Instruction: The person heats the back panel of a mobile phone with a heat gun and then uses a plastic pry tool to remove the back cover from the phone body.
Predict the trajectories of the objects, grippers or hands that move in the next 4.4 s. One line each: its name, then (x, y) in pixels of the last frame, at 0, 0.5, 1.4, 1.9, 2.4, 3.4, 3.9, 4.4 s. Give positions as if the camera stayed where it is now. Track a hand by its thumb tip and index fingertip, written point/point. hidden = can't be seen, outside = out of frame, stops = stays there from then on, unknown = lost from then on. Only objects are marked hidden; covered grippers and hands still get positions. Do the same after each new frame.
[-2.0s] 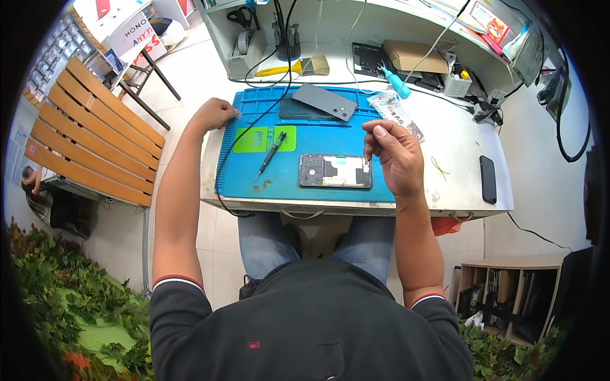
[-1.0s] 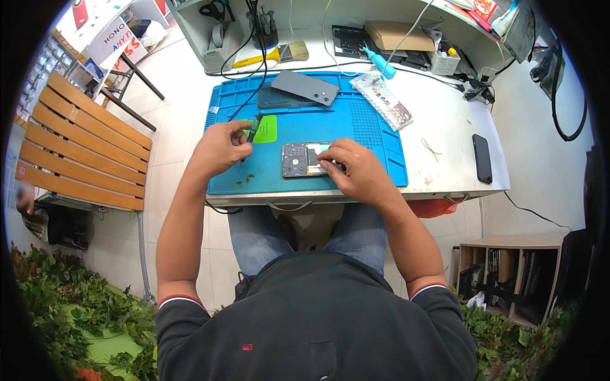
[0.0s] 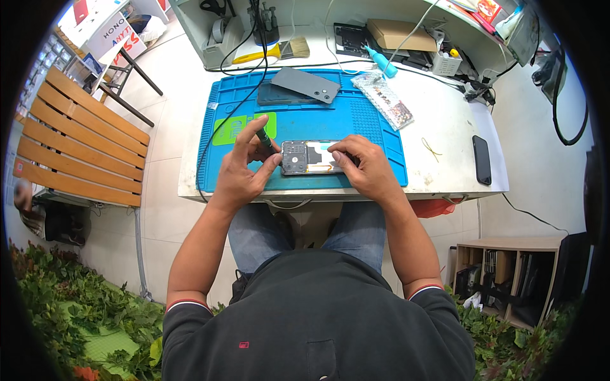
black and green precision screwdriver: (267, 144) (264, 146) (262, 147) (264, 151) (273, 150) (270, 153) (258, 150) (245, 134)
left hand: (279, 160)/(261, 115) (277, 160)/(256, 119) (276, 160)/(252, 121) (277, 164)/(260, 126) (281, 159)/(285, 127) (277, 162)/(286, 124) (272, 164)/(256, 116) (259, 137)/(223, 103)
right hand: (336, 155)/(333, 151) (352, 148)/(350, 145) (353, 148)/(351, 146) (353, 149)/(351, 146) (353, 150)/(351, 146) (308, 189)/(307, 183) (316, 166)/(315, 158) (280, 156)/(283, 149)

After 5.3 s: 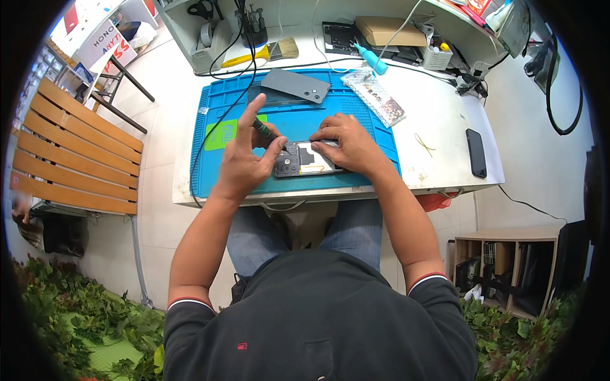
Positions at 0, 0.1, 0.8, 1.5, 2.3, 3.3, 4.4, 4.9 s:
black and green precision screwdriver: (269, 134) (272, 133) (289, 131) (291, 128) (289, 131) (249, 124) (262, 125) (264, 124)
left hand: (276, 141)/(249, 97) (283, 141)/(260, 96) (294, 145)/(307, 108) (292, 144)/(311, 105) (298, 146)/(311, 102) (266, 126)/(236, 89) (279, 129)/(257, 87) (279, 129)/(260, 88)
right hand: (314, 148)/(315, 141) (314, 149)/(315, 142) (317, 149)/(314, 142) (324, 166)/(302, 158) (324, 163)/(308, 157) (286, 144)/(288, 139) (309, 149)/(307, 143) (309, 149)/(306, 143)

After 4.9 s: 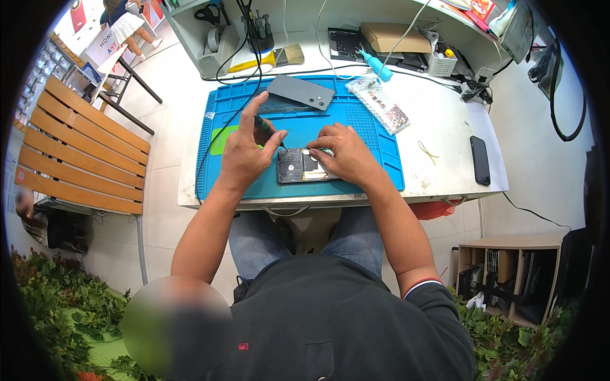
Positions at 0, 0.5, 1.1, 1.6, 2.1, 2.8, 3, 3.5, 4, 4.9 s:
black and green precision screwdriver: (268, 130) (278, 126) (281, 127) (279, 125) (280, 128) (275, 130) (259, 128) (234, 126) (258, 130) (270, 127)
left hand: (283, 136)/(265, 95) (290, 140)/(295, 100) (280, 142)/(297, 99) (286, 135)/(296, 97) (287, 135)/(294, 95) (288, 141)/(285, 94) (279, 132)/(254, 92) (248, 123)/(217, 96) (274, 134)/(250, 94) (284, 131)/(268, 91)
right hand: (313, 155)/(310, 150) (315, 156)/(310, 149) (318, 155)/(312, 149) (319, 153)/(310, 143) (319, 154)/(311, 149) (310, 148)/(303, 142) (302, 149)/(297, 140) (277, 107)/(275, 104) (328, 184)/(325, 145) (315, 182)/(312, 143)

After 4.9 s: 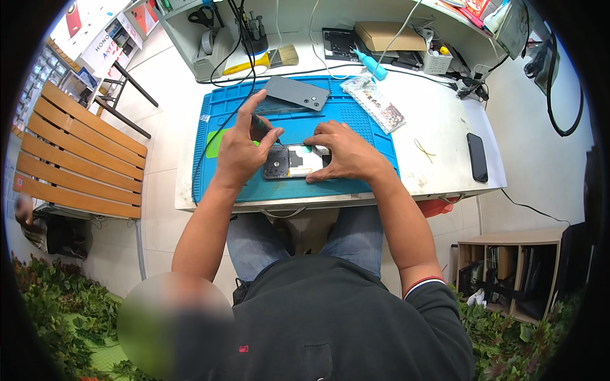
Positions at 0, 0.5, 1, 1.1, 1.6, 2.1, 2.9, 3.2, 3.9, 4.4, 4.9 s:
black and green precision screwdriver: (265, 129) (276, 124) (277, 123) (277, 124) (276, 122) (276, 124) (233, 121) (226, 141) (247, 148) (259, 145) (262, 146)
left hand: (279, 133)/(263, 93) (282, 131)/(291, 92) (272, 136)/(294, 89) (271, 144)/(294, 96) (272, 144)/(291, 97) (279, 132)/(288, 96) (250, 121)/(219, 93) (237, 140)/(215, 109) (263, 152)/(246, 115) (274, 156)/(278, 115) (268, 157)/(279, 114)
right hand: (311, 182)/(307, 144) (312, 181)/(309, 144) (312, 180)/(309, 144) (313, 180)/(310, 144) (305, 157)/(305, 141) (303, 151)/(298, 145) (279, 129)/(281, 127) (276, 98)/(278, 97) (313, 148)/(310, 146) stops

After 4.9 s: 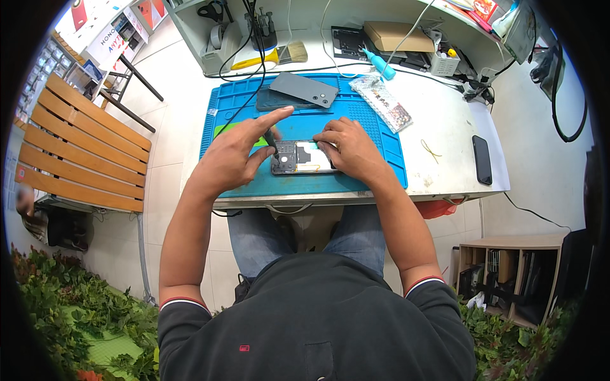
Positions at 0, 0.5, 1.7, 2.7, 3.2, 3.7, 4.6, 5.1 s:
black and green precision screwdriver: (271, 141) (267, 140) (259, 152) (269, 149) (269, 147) (270, 149) (268, 149) (242, 140)
left hand: (277, 152)/(289, 109) (279, 152)/(284, 109) (277, 160)/(258, 117) (278, 161)/(287, 124) (276, 163)/(283, 119) (284, 161)/(289, 117) (278, 164)/(278, 117) (257, 140)/(231, 104)
right hand: (322, 147)/(317, 141) (320, 145)/(315, 136) (287, 94)/(290, 91) (316, 144)/(314, 140) (320, 149)/(314, 143) (315, 161)/(308, 154) (297, 174)/(294, 161) (283, 149)/(287, 143)

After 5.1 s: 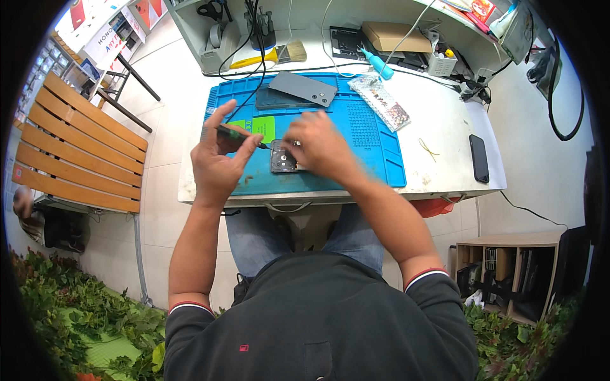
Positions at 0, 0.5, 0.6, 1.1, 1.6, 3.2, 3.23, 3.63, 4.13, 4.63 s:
black and green precision screwdriver: (242, 137) (230, 146) (248, 143) (274, 146) (288, 150) (280, 146) (282, 147) (261, 140) (233, 141) (253, 137)
left hand: (258, 138)/(232, 101) (242, 145)/(225, 111) (262, 144)/(243, 106) (288, 156)/(281, 114) (297, 158)/(312, 121) (290, 161)/(301, 116) (291, 161)/(300, 116) (278, 145)/(253, 105) (250, 139)/(219, 108) (269, 140)/(241, 96)
right hand: (283, 148)/(287, 141) (295, 126)/(294, 114) (312, 146)/(310, 132) (319, 156)/(316, 140) (328, 150)/(317, 136) (314, 166)/(308, 156) (314, 166)/(308, 156) (301, 169)/(300, 158) (286, 101)/(284, 99) (343, 171)/(339, 133)

